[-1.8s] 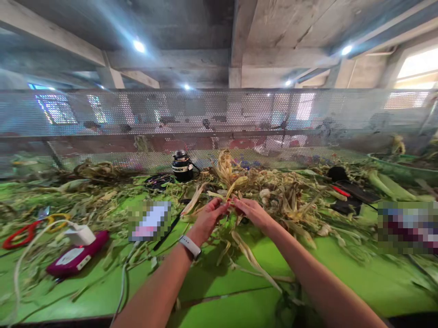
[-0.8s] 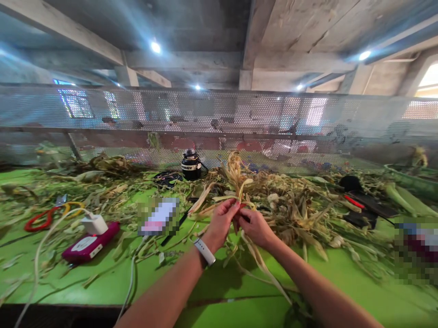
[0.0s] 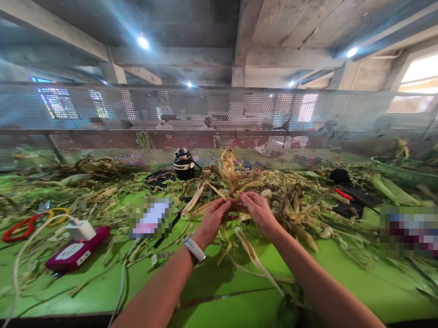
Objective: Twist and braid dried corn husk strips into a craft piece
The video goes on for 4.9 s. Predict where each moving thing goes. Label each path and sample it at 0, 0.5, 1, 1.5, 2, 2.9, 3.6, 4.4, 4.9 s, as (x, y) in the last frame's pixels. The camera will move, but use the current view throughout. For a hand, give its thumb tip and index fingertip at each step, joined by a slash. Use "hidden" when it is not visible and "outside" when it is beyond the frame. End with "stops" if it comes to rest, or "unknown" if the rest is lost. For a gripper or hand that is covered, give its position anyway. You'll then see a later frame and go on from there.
left hand: (235, 202)/(236, 203) (240, 207)/(240, 210) (231, 201)/(230, 201) (229, 200)/(227, 203) (237, 207)/(236, 213) (227, 201)/(227, 202) (227, 198)/(226, 199) (233, 204)/(231, 204) (225, 195)/(232, 201)
right hand: (241, 195)/(240, 200) (240, 195)/(239, 200) (230, 206)/(236, 217) (228, 212)/(233, 220) (237, 200)/(235, 201) (229, 211)/(236, 220) (234, 209)/(235, 220) (232, 208)/(233, 216) (235, 207)/(235, 213)

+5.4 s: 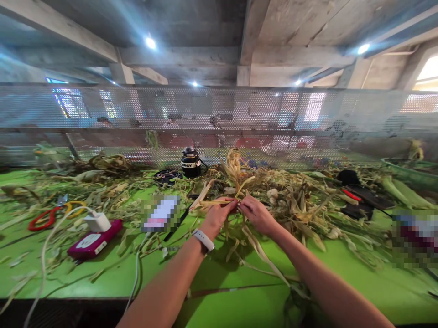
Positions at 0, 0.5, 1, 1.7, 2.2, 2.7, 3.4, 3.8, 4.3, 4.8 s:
braided corn husk strips: (237, 198) (233, 196) (230, 194) (234, 195) (242, 203) (246, 203) (236, 200) (233, 199) (233, 201) (231, 198)
left hand: (239, 203)/(237, 202) (236, 200)/(234, 198) (229, 194)/(228, 193) (236, 199)/(234, 194) (246, 206)/(241, 215) (256, 218)/(249, 227) (239, 198)/(238, 206) (234, 198)/(234, 198) (237, 202)/(236, 203) (232, 199)/(230, 198)
right hand: (240, 205)/(243, 215) (241, 204)/(243, 213) (250, 197)/(250, 202) (245, 206)/(241, 198) (250, 198)/(248, 197) (247, 197)/(247, 205) (245, 198)/(254, 208) (235, 211)/(239, 216) (234, 214)/(239, 221) (232, 219)/(236, 223)

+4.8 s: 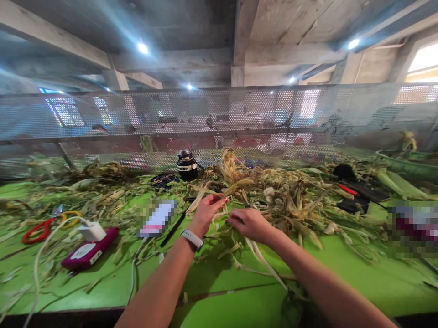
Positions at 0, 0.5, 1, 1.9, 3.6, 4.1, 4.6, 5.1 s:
braided corn husk strips: (227, 199) (233, 200) (236, 200) (233, 197) (219, 199) (228, 195) (229, 195) (231, 195)
left hand: (228, 200)/(225, 199) (230, 209)/(236, 202) (237, 209)/(235, 202) (231, 204)/(229, 201) (220, 196)/(224, 198) (227, 198)/(225, 197) (227, 198)/(225, 195) (229, 200)/(227, 199)
right hand: (228, 220)/(232, 224) (239, 201)/(241, 205) (240, 200)/(242, 206) (246, 198)/(245, 196) (228, 226)/(216, 209) (236, 209)/(228, 204) (240, 201)/(238, 192) (236, 205)/(237, 207)

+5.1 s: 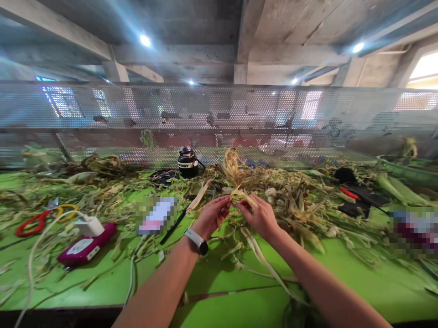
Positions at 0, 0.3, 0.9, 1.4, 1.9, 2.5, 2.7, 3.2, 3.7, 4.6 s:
braided corn husk strips: (234, 195) (235, 196) (231, 199) (242, 198) (240, 197) (245, 195) (242, 197) (237, 197) (232, 198) (236, 196)
left hand: (232, 200)/(229, 198) (234, 202)/(232, 200) (231, 203)/(230, 202) (239, 204)/(240, 202) (240, 211)/(241, 195) (237, 201)/(239, 196) (244, 205)/(244, 200) (235, 201)/(235, 199) (231, 201)/(231, 200) (233, 200)/(231, 203)
right hand: (239, 205)/(239, 207) (241, 209)/(234, 206) (237, 214)/(232, 214) (244, 205)/(242, 205) (245, 203)/(241, 205) (250, 195)/(251, 200) (244, 199)/(245, 203) (240, 202)/(239, 206) (236, 208)/(237, 211) (249, 200)/(244, 189)

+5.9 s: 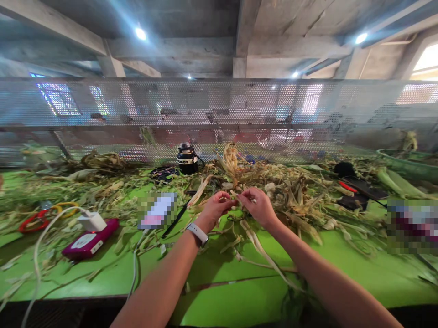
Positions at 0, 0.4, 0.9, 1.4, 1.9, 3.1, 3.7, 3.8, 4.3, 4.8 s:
braided corn husk strips: (235, 197) (233, 200) (234, 200) (237, 197) (240, 203) (249, 217) (240, 197) (241, 197) (233, 191) (233, 192)
left hand: (239, 201)/(229, 200) (237, 202)/(227, 199) (241, 204)/(231, 200) (241, 204)/(240, 204) (246, 213)/(246, 211) (257, 225)/(251, 235) (242, 199)/(235, 209) (243, 201)/(234, 210) (234, 193)/(234, 194) (237, 195)/(239, 196)
right hand: (239, 196)/(241, 201) (239, 202)/(243, 208) (238, 201)/(241, 206) (238, 198)/(240, 195) (240, 200)/(242, 204) (243, 190)/(246, 197) (243, 191)/(247, 199) (244, 190)/(248, 198) (244, 195)/(244, 201) (233, 205)/(233, 209)

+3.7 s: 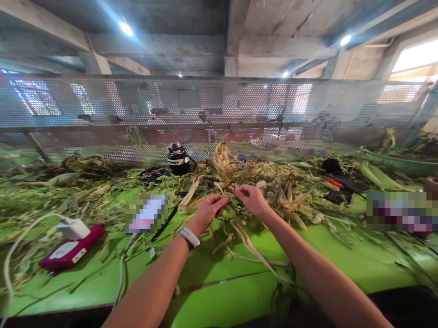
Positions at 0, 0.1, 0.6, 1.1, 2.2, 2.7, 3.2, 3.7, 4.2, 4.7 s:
braided corn husk strips: (231, 196) (232, 196) (224, 190) (224, 192) (222, 190) (224, 192) (222, 193) (225, 197) (234, 200) (226, 195)
left hand: (232, 198)/(226, 208) (234, 200)/(225, 210) (225, 192)/(225, 194) (228, 194)/(230, 196) (224, 192)/(221, 198) (225, 194)/(222, 198) (225, 195)/(222, 198) (229, 198)/(226, 204) (242, 214)/(231, 224) (232, 198)/(227, 208)
right hand: (234, 190)/(238, 198) (235, 189)/(239, 196) (235, 193)/(235, 200) (223, 204)/(224, 208) (226, 200)/(228, 206) (228, 199)/(230, 208) (222, 205)/(227, 211) (232, 199)/(236, 207) (229, 193)/(229, 199) (231, 191)/(234, 206)

